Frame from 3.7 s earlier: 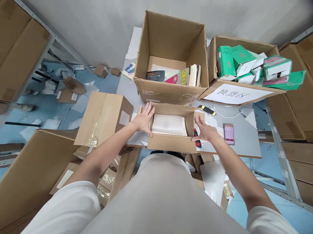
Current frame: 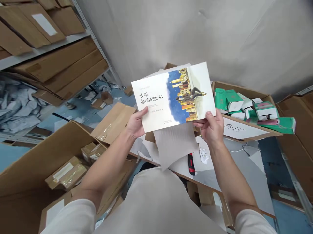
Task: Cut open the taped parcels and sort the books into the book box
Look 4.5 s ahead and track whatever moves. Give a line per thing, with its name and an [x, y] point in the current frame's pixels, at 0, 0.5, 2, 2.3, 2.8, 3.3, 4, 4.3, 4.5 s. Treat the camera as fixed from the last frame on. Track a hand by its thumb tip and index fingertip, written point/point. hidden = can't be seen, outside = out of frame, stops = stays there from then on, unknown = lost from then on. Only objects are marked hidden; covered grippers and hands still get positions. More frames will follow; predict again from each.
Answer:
white foam wrapping sheet: [175, 143] [137, 124] [134, 132] stops
white book with city skyline cover: [174, 97] [229, 118] [173, 124] [179, 123] [197, 148] [172, 120] [182, 129] [188, 131] [173, 125]
left hand: [148, 107]/[155, 103] [121, 116]/[118, 110] [157, 129]/[159, 123] [156, 136]/[158, 131] [165, 146]/[173, 142] [143, 129]/[162, 131] [155, 138]/[158, 138] [167, 146]/[171, 147] [158, 138]/[167, 139]
right hand: [207, 113]/[207, 110] [236, 146]/[243, 144] [190, 126]/[190, 124] [195, 128]/[197, 126] unknown

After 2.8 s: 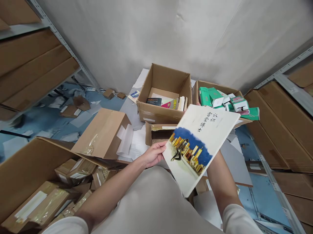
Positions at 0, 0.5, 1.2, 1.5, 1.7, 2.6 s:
white book with city skyline cover: [198, 144] [171, 121] [181, 128] [188, 129] [172, 125] [172, 126]
left hand: [168, 147]/[173, 143] [142, 135]/[160, 133] [155, 142]/[157, 141] [168, 147]/[171, 147] [159, 141]/[167, 140] [149, 140]/[152, 139]

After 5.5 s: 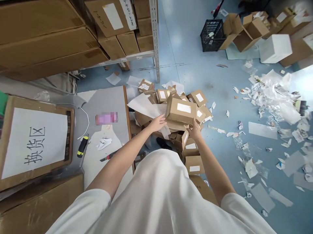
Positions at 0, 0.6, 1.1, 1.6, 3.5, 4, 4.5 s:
white foam wrapping sheet: [147, 110] [156, 124] [156, 124] [156, 124] hidden hidden hidden
taped brown cardboard parcel: outside outside outside hidden hidden outside [106, 194]
left hand: [166, 124]/[163, 114] [114, 169]/[112, 168] [107, 142]/[103, 141] [139, 137]/[139, 133] unknown
right hand: [187, 128]/[193, 117] [132, 133]/[128, 130] [109, 146]/[107, 140] [173, 122]/[178, 113] outside outside [92, 209]/[90, 195]

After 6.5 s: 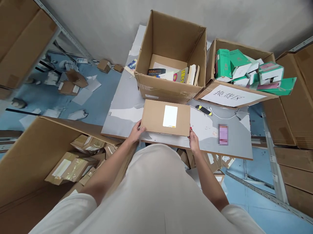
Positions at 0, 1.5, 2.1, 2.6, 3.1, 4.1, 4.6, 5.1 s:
left hand: [146, 127]/[144, 119] [148, 113]/[147, 111] [143, 127]/[144, 119] [146, 125]/[145, 123] [144, 114]/[145, 115] [148, 131]/[147, 126] [144, 124]/[144, 121] [144, 109]/[144, 116]

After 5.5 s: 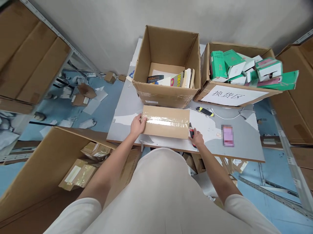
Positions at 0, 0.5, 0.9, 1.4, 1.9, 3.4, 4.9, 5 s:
red and black utility knife: [192, 134] [191, 114] [143, 120] [141, 115] [166, 118] [204, 132] [189, 140] [190, 136]
left hand: [145, 118]/[143, 115] [156, 134]/[154, 126] [155, 134]/[154, 127] [156, 134]/[155, 126] [157, 134]/[155, 126] [168, 138]/[163, 119] [148, 108]/[150, 102] [146, 110]/[148, 105]
right hand: [190, 137]/[195, 129] [192, 122]/[195, 108] [162, 124]/[151, 119] [159, 123]/[149, 118] [181, 122]/[171, 121] [201, 135]/[202, 126] [192, 139]/[192, 138] [193, 135]/[195, 134]

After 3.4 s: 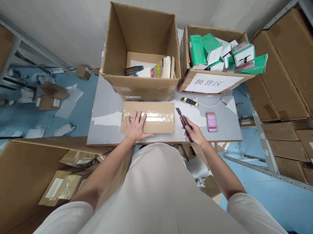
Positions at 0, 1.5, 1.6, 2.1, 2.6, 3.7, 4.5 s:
red and black utility knife: [185, 124] [178, 131] [179, 127] [170, 111] [178, 142] [181, 112] [182, 123]
left hand: [154, 134]/[146, 114] [128, 104]/[129, 97] [126, 106]/[128, 101] [135, 142]/[132, 143] [139, 106]/[137, 99] [128, 127]/[122, 121] unknown
right hand: [185, 126]/[186, 117] [177, 131]/[178, 129] [178, 127]/[180, 125] [171, 110]/[169, 108] [178, 142]/[176, 139] [178, 112]/[179, 110] [181, 123]/[182, 115]

